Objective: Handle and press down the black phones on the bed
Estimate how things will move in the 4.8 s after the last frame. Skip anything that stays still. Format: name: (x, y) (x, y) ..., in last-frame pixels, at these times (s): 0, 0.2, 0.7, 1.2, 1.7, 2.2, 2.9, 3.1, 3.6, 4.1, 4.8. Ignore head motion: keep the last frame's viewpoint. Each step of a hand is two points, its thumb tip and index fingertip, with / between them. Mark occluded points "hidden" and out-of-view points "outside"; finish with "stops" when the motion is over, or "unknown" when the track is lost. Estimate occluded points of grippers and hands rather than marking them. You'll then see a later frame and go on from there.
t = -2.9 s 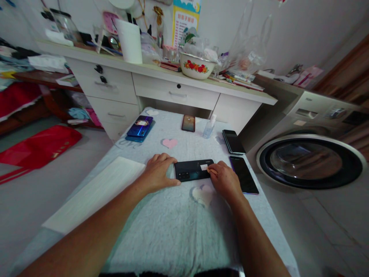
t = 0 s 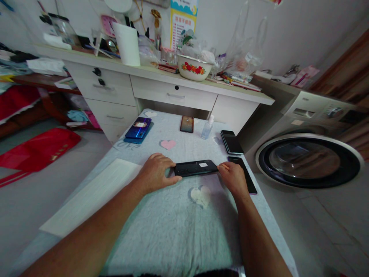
small orange wiping cloth: hidden hidden hidden hidden hidden hidden (209, 165) (209, 165) (212, 172) (209, 164) (205, 166)
left hand: (180, 179)/(176, 169) (181, 176)/(176, 170) (180, 168)/(179, 169) (179, 165)/(179, 166) (176, 160)/(177, 164) (173, 159)/(175, 164) (173, 162)/(176, 161) (175, 164)/(176, 161) (175, 184)/(175, 161) (176, 183)/(177, 163) (177, 185)/(178, 164)
right hand: (222, 167)/(218, 172) (221, 167)/(219, 172) (221, 164)/(219, 168) (220, 160)/(216, 160) (214, 165)/(211, 168) (215, 168)/(211, 173) (211, 164)/(208, 165) (210, 165)/(206, 166) (211, 170)/(209, 172) (209, 163)/(206, 164) (204, 164)/(201, 165)

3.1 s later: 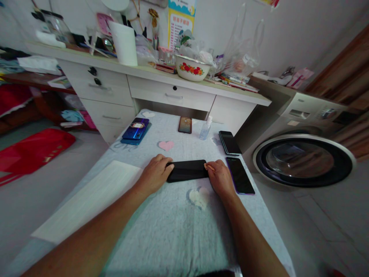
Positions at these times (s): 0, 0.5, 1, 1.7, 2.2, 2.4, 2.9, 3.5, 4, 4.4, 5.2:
small orange wiping cloth: (208, 166) (210, 173) (207, 165) (203, 167) (205, 166) (209, 166) (200, 168) (183, 169) (186, 168) (185, 167) (174, 168)
left hand: (173, 165)/(174, 162) (173, 185)/(174, 162) (174, 184)/(175, 164) (175, 187)/(177, 166) (174, 188)/(176, 165) (173, 187)/(172, 166) (174, 187)/(173, 168) (174, 189)/(173, 169) (173, 189)/(172, 167) stops
right hand: (208, 166)/(205, 167) (209, 171)/(207, 173) (208, 163)/(204, 165) (202, 165)/(200, 166) (206, 166)/(202, 166) (210, 165)/(207, 166) (201, 167)/(198, 170) (185, 170)/(179, 170) (188, 169)/(182, 169) (188, 168)/(182, 169) (176, 173)/(169, 174)

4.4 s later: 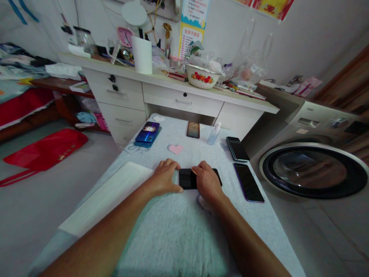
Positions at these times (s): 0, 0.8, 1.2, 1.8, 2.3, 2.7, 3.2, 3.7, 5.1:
small orange wiping cloth: (194, 171) (184, 172) (184, 173) hidden hidden hidden hidden hidden hidden
right hand: (198, 172)/(191, 173) (186, 176)/(179, 177) (184, 178)/(177, 177) (186, 173)/(181, 172) (193, 172)/(188, 171) (186, 175)/(186, 173) (187, 174)/(182, 173) (197, 173)/(191, 171) (186, 179)/(184, 179)

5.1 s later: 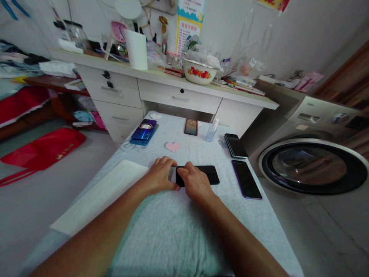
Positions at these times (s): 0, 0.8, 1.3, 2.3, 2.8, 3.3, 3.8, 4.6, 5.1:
right hand: (182, 177)/(180, 176) (178, 180)/(176, 179) (179, 174)/(175, 170) (182, 171)/(178, 168) (186, 170)/(181, 169) (188, 170)/(183, 169) (205, 171)/(201, 172) (215, 169)/(212, 171) (200, 170)/(195, 170)

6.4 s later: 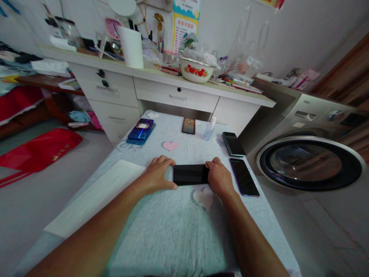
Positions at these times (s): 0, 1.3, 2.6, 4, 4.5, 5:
right hand: (211, 168)/(206, 169) (210, 167)/(205, 169) (212, 164)/(209, 166) (216, 167)/(212, 168) (215, 167)/(211, 167) (219, 176)/(215, 178)

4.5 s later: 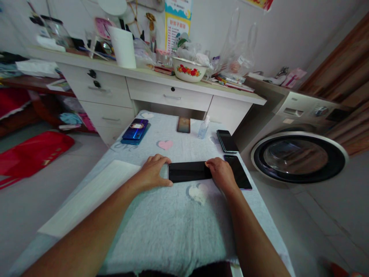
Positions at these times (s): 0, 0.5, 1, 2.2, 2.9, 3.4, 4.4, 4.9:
small orange wiping cloth: hidden (210, 172) (211, 178) (206, 163) (210, 171) (211, 177) hidden hidden
right hand: (209, 164)/(206, 164) (213, 172)/(210, 174) (213, 179)/(211, 182) (209, 163)/(205, 163) (211, 169)/(209, 172) (212, 174)/(213, 177) (207, 162)/(204, 165) (194, 162)/(193, 166)

